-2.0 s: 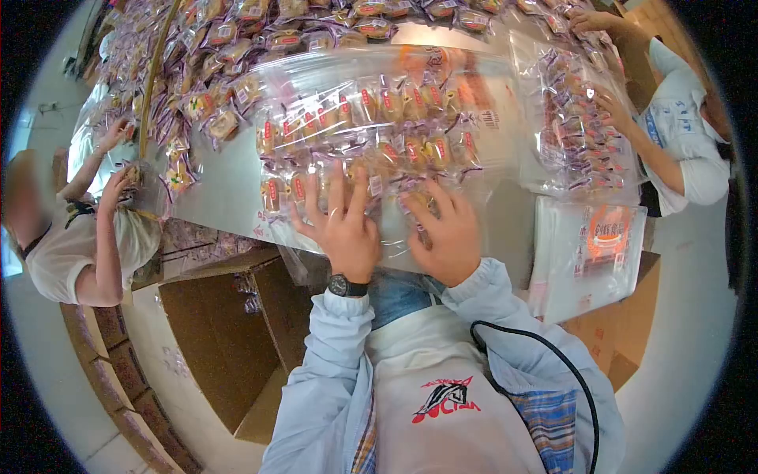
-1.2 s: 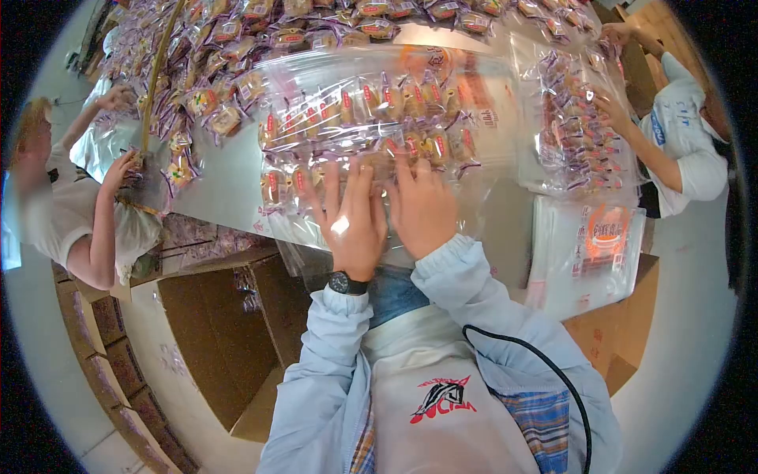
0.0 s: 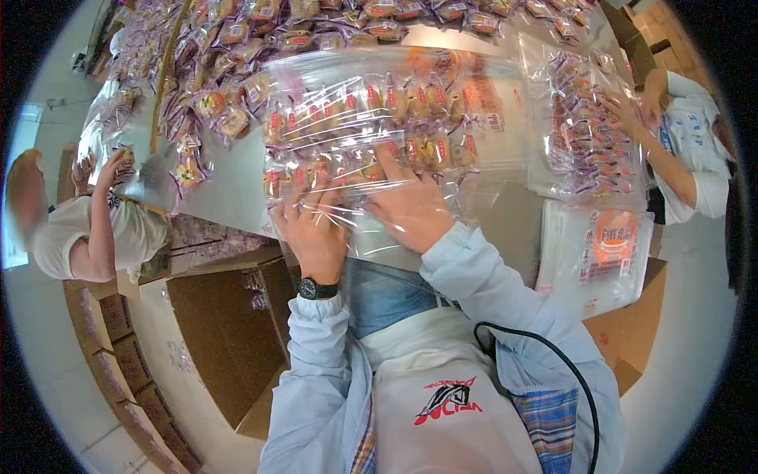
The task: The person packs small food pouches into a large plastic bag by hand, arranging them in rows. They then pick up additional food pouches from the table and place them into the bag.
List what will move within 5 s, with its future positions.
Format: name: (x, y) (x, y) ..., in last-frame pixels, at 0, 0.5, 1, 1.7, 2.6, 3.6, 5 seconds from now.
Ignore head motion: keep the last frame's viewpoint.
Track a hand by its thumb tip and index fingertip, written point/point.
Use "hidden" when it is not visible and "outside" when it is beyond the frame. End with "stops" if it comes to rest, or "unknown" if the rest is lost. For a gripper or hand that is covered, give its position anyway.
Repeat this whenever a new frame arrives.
purple-edged food pouch: hidden hidden (445, 281) (491, 176) stops
purple-edged food pouch: hidden hidden (459, 306) (511, 222) stops
left hand: (335, 211)/(333, 178) (359, 201)/(356, 177) (361, 198)/(354, 175) (372, 191)/(355, 169) (367, 181)/(351, 162) (381, 181)/(376, 144) (347, 268)/(306, 278)
right hand: (374, 207)/(357, 182) (382, 208)/(366, 172) (453, 312)/(443, 317) (394, 281)/(383, 246) (389, 173)/(391, 156) (407, 178)/(405, 144) (333, 185)/(313, 158)

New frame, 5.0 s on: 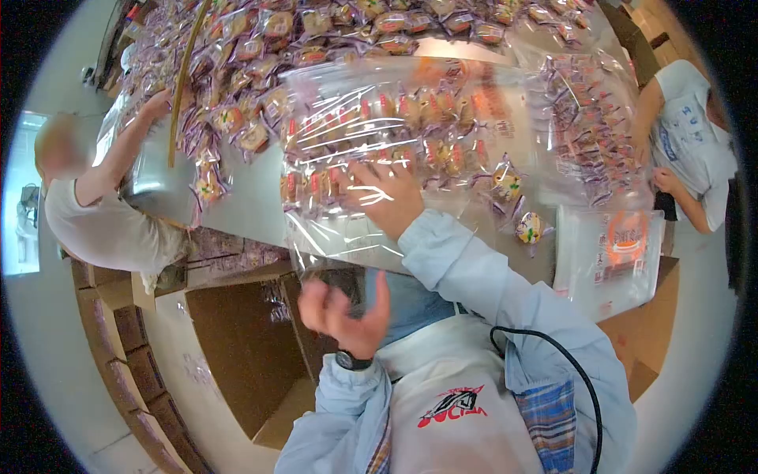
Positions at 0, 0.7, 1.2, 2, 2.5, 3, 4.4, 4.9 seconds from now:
purple-edged food pouch: (506, 184) (506, 184) (506, 184) (506, 184) (503, 182) (525, 180) (433, 221) (412, 210)
left hand: (372, 277)/(334, 287) (307, 269)/(314, 261) (313, 274)/(317, 272) (401, 255)/(387, 221) (393, 199)/(383, 169) (377, 195)/(360, 163) (389, 195)/(370, 161) (385, 191)/(369, 162)
right hand: (355, 197)/(335, 172) (352, 181)/(331, 147) (332, 206)/(308, 183) (534, 197)/(542, 178) (503, 189)/(522, 160) (514, 183)/(535, 163) (421, 234)/(428, 195) (424, 225)/(428, 186)

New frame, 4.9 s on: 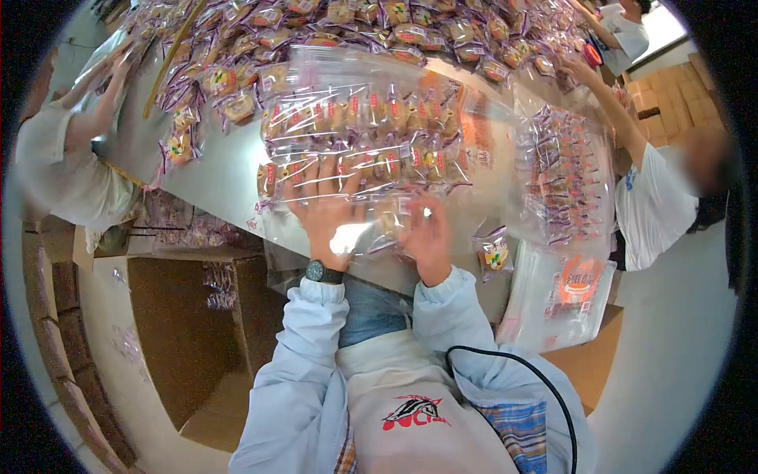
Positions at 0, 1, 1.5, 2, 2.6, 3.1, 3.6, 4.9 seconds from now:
large clear plastic bag: (365, 178) (364, 174) (367, 172) (368, 169) (368, 169) (372, 169) (379, 174) (387, 177)
purple-edged food pouch: (392, 218) (387, 169) hidden hidden hidden hidden hidden hidden
left hand: (366, 194)/(358, 162) (354, 187)/(348, 168) (353, 186)/(351, 160) (368, 207)/(369, 165) (372, 192)/(366, 158) (375, 194)/(372, 149) (383, 200)/(390, 161) (299, 261)/(270, 249)
right hand: (400, 235)/(411, 198) (378, 189)/(374, 167) (381, 182)/(362, 153) (391, 181)/(391, 143) (389, 187)/(396, 165) (390, 184)/(388, 167) (408, 193)/(416, 161) (491, 261)/(508, 236)

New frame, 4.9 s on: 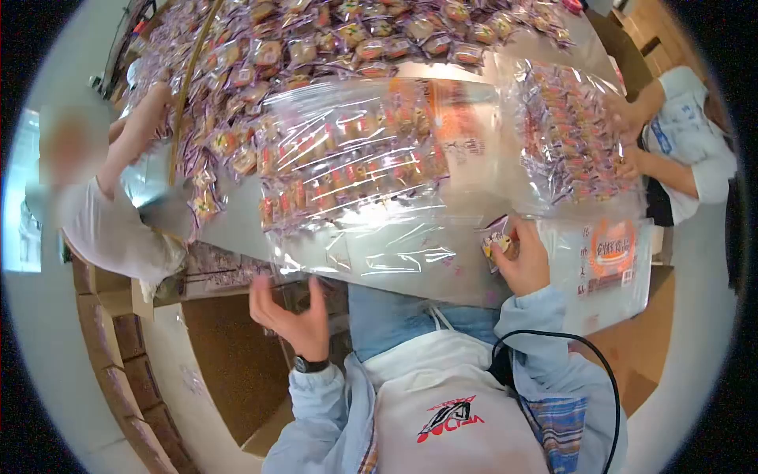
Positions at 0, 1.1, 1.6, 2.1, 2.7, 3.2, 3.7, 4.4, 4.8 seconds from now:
purple-edged food pouch: (497, 241) (364, 203) (357, 204) (387, 230) (317, 265) (308, 268) (306, 260) (298, 263) (298, 266)
left hand: (302, 279)/(271, 272) (306, 296)/(300, 283) (314, 301)/(306, 289) (316, 279)/(302, 267) (305, 277)/(301, 271) (301, 284)/(304, 287) (312, 290)/(310, 292) (314, 270)/(286, 251) (314, 274)/(282, 259)
right hand: (498, 248)/(511, 217) (366, 231)/(345, 197) (353, 216)/(342, 186) (380, 242)/(379, 214) (340, 283)/(315, 252) (324, 278)/(303, 261) (317, 265)/(298, 244) (321, 268)/(301, 238) (369, 332)/(335, 310)

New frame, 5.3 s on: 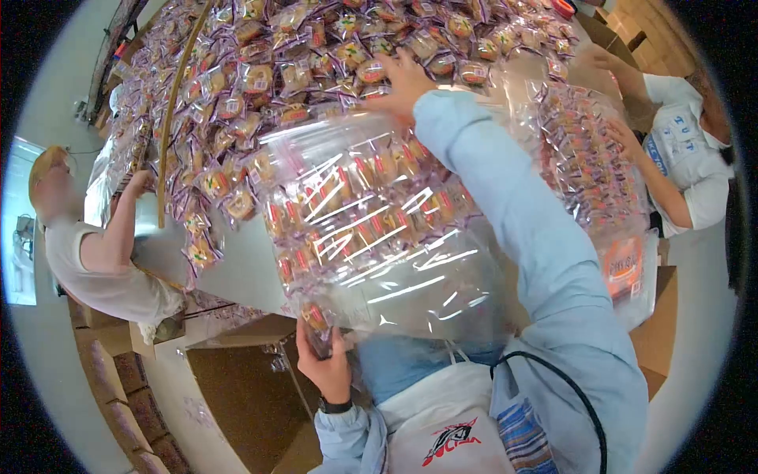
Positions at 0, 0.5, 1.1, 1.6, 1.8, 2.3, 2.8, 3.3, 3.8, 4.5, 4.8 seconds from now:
large clear plastic bag: (381, 246) (377, 247) (380, 245) (378, 244) (380, 244) (384, 243) (387, 252) (393, 258) (388, 254) stops
purple-edged food pouch: (315, 322) (314, 325) (317, 322) (317, 319) (318, 320) (326, 320) (339, 321) (343, 324) stops
handful of purple-edged food pouches: (379, 77) (384, 74) (380, 71) (348, 74) (349, 68) (406, 11) (434, 364) (403, 325) (406, 330) (395, 342) (387, 339)
left hand: (336, 331)/(302, 315) (331, 325)/(294, 311) (336, 323)/(302, 308) (335, 319)/(302, 306) (338, 319)/(305, 305) (340, 328)/(309, 310) (354, 336)/(320, 319) (360, 341)/(327, 325) (361, 339)/(329, 323) (362, 338)/(328, 323) (372, 347)/(327, 326)
right hand: (364, 108)/(379, 55) (375, 97)/(368, 53) (395, 72)/(378, 49) (354, 87)/(330, 56) (356, 82)/(342, 50) (400, 34)/outside (459, 395)/(437, 352) (416, 332)/(413, 349) (422, 332)/(411, 337) (407, 353)/(386, 348) (400, 346)/(374, 347)

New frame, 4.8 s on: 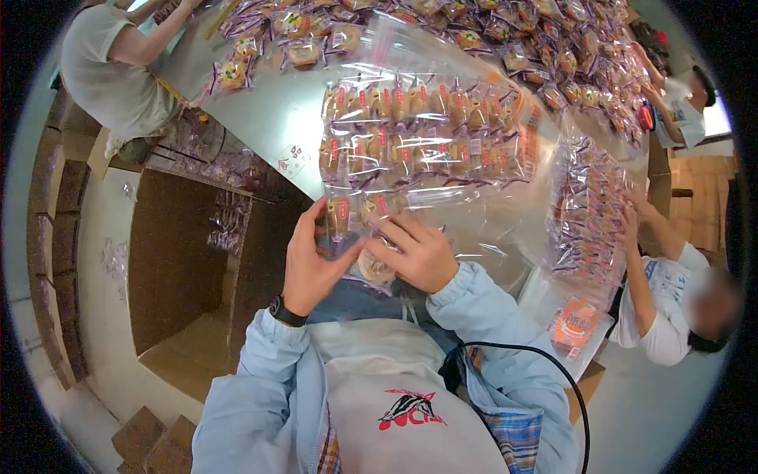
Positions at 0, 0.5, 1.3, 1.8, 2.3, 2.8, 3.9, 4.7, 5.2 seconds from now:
handful of purple-edged food pouches: (379, 243) (399, 247) (437, 227) (421, 218) (410, 213) (419, 224) (420, 212) stops
left hand: (355, 245)/(324, 200) (368, 231)/(325, 195) (370, 229)/(319, 184) (373, 234)/(322, 186) (364, 243)/(331, 209) (405, 265)/(410, 233) (418, 252)/(426, 221) (409, 246)/(428, 224) (357, 257)/(355, 250)
right hand: (384, 259)/(365, 242) (409, 266)/(399, 240) (451, 246)/(451, 210) (397, 230)/(433, 192) (397, 238)/(409, 205) (443, 203)/(436, 199) (446, 224)/(465, 190) (429, 238)/(442, 200) (434, 233)/(460, 196)

